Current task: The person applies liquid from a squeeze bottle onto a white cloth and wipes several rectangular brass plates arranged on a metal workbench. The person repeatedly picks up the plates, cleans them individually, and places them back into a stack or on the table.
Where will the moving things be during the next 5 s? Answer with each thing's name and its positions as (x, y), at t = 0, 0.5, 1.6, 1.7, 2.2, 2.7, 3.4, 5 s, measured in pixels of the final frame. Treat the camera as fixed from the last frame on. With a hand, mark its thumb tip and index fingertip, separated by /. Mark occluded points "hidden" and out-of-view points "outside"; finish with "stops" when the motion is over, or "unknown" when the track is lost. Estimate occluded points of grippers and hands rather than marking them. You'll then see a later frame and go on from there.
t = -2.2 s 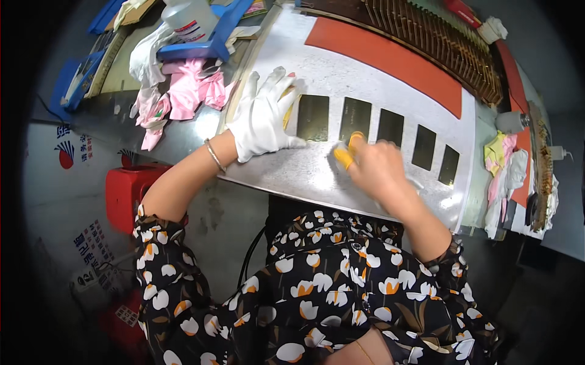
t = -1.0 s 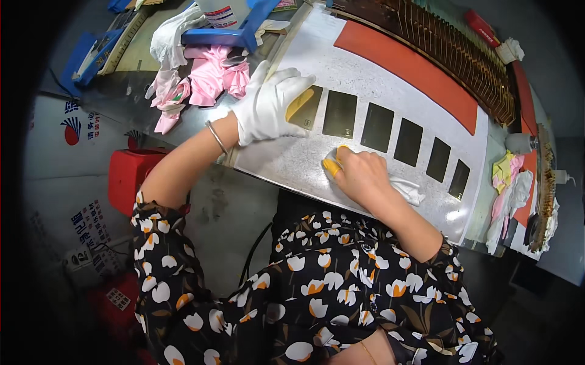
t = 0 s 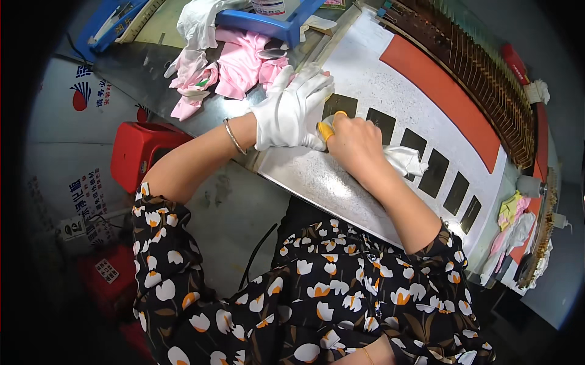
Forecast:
rectangular brass plate: (456, 193) (456, 193) (456, 193) (456, 193) (456, 193) (456, 193) (456, 193) (398, 5)
white cloth with round wiping pad: (327, 130) (384, 228) (416, 248) (416, 249) (412, 247) (412, 248) (409, 245) (420, 251)
left hand: (321, 144)/(328, 86) (353, 100)/(356, 76) (444, 136)/(425, 117) (445, 139)/(426, 121) (458, 159)/(448, 135) (481, 181)/(465, 151) (496, 216)/(485, 184) (392, 18)/outside
right hand: (331, 130)/(339, 129) (378, 229)/(386, 228) (413, 248)/(414, 250) (412, 248)/(413, 250) (410, 247)/(410, 247) (411, 248)/(410, 248) (410, 250)/(405, 245) (418, 250)/(417, 251)

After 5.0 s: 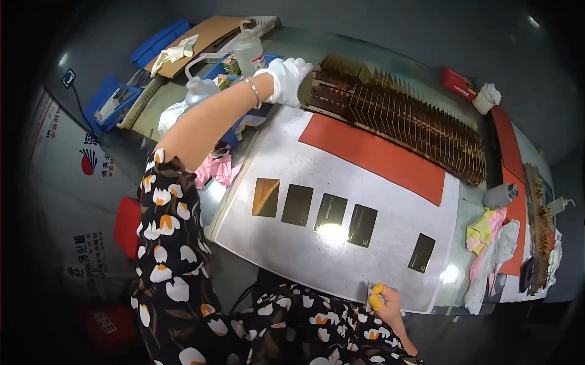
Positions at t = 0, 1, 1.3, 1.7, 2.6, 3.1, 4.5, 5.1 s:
rectangular brass plate: (266, 197) (266, 197) (277, 194) (303, 137) hidden hidden hidden hidden
rectangular brass plate: (330, 214) (330, 214) (330, 214) (330, 214) (330, 214) (330, 214) (334, 213) (339, 162)
left hand: (303, 102)/(308, 67) (269, 196)/(279, 148) (275, 210)/(274, 177) (300, 151)/(303, 116) (293, 223)/(305, 171) (303, 221)/(298, 188) (325, 228)/(334, 192) (335, 177)/(343, 143)

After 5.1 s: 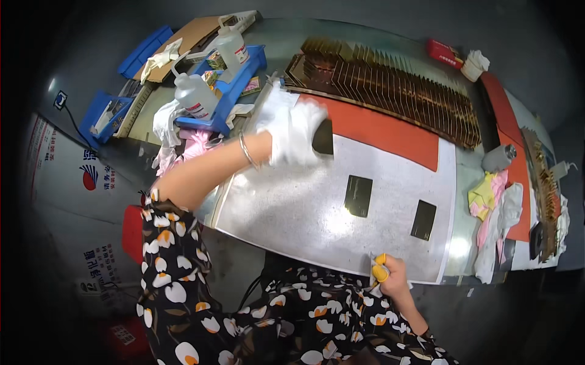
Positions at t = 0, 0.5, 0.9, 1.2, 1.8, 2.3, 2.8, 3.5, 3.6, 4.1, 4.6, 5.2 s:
rectangular brass plate: (357, 196) (357, 196) (357, 196) (361, 196) (342, 163) hidden hidden hidden hidden hidden hidden hidden
rectangular brass plate: (423, 220) (423, 220) (423, 220) (423, 220) (423, 220) (423, 220) (423, 220) (426, 225) (430, 222) (337, 130) hidden hidden
white cloth with round wiping pad: (374, 269) (374, 270) (371, 269) (369, 267) (374, 270) (374, 271) (362, 264) (360, 267) (364, 268) (372, 270) (374, 270) (439, 264)
left hand: (321, 152)/(325, 117) (298, 85)/(316, 55) (322, 137)/(323, 91) (353, 212)/(355, 174) (336, 172)/(339, 137) (306, 88)/(323, 58) (392, 222)/(403, 166) (414, 236)/(420, 212) (423, 230)/(434, 205) (336, 148)/(343, 103) (312, 89)/(325, 60) (407, 51)/(401, 32)
right hand: (371, 266)/(373, 269) (371, 270)/(374, 272) (368, 268)/(372, 270) (365, 267)/(368, 270) (371, 268)/(373, 270) (373, 269)/(375, 272) (358, 269)/(364, 271) (357, 271)/(361, 270) (360, 270)/(363, 271) (367, 268)/(371, 271) (372, 270)/(374, 273) (443, 256)/(439, 265)

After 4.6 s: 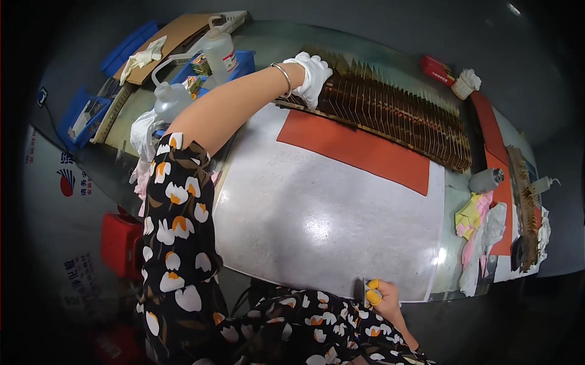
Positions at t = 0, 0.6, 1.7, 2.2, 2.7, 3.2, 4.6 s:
white cloth with round wiping pad: (367, 292) (427, 284) (439, 286) (440, 287) (442, 285) (441, 281) (445, 277)
brass plate with lettering: hidden hidden hidden hidden (453, 192) (419, 240) (417, 239)
left hand: (309, 105)/(324, 73) (413, 75)/(408, 53) (446, 128)/(448, 99) (451, 127)/(451, 104) (444, 207)/(461, 167) (401, 252)/(417, 210) (301, 237)/(334, 186)
right hand: (364, 293)/(366, 295) (432, 277)/(428, 285) (442, 283)/(438, 288) (443, 284)/(438, 287) (448, 279)/(442, 282) (450, 273)/(444, 274) (455, 272)/(452, 264)

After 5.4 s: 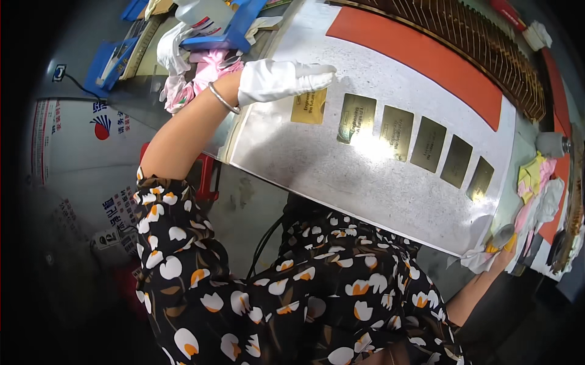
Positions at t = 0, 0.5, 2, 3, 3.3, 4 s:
white cloth with round wiping pad: (498, 240) (500, 238) (496, 236) (492, 237) (492, 237) (489, 225)
left hand: (323, 84)/(328, 70) (327, 75)/(330, 68) (429, 120)/(430, 102) (496, 159)/(486, 133) (515, 182)/(495, 145) (466, 266)/(456, 252)
right hand: (509, 238)/(509, 228) (507, 240)/(507, 228) (506, 235)/(505, 225) (504, 233)/(498, 229) (502, 233)/(498, 227) (506, 224)/(495, 215)

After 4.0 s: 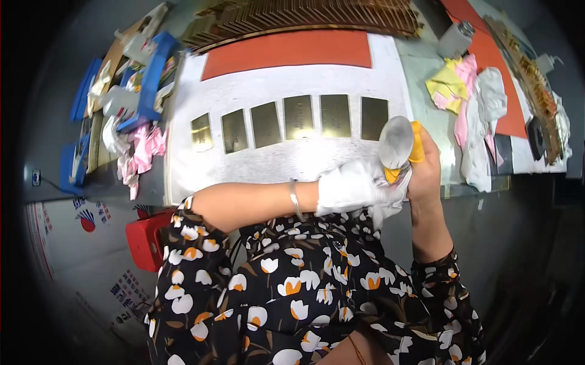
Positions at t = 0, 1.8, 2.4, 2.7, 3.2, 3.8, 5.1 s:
white cloth with round wiping pad: (395, 151) (112, 72) (113, 69) (131, 50) (480, 149) (465, 108) (468, 121)
large white rag: (484, 119) (484, 119) (484, 119) (484, 119) (484, 119) (477, 123) (462, 151)
left hand: (397, 205)/(381, 197) (136, 98)/(122, 96) (138, 100)/(124, 98) (129, 104)/(113, 105) (389, 88)/(398, 62) (479, 92)/(481, 77) (460, 113)/(469, 111)
right hand: (410, 138)/(393, 137) (110, 61)/(101, 67) (111, 60)/(104, 65) (130, 38)/(120, 51) (478, 138)/(476, 137) (466, 111)/(470, 112) (471, 127)/(474, 126)

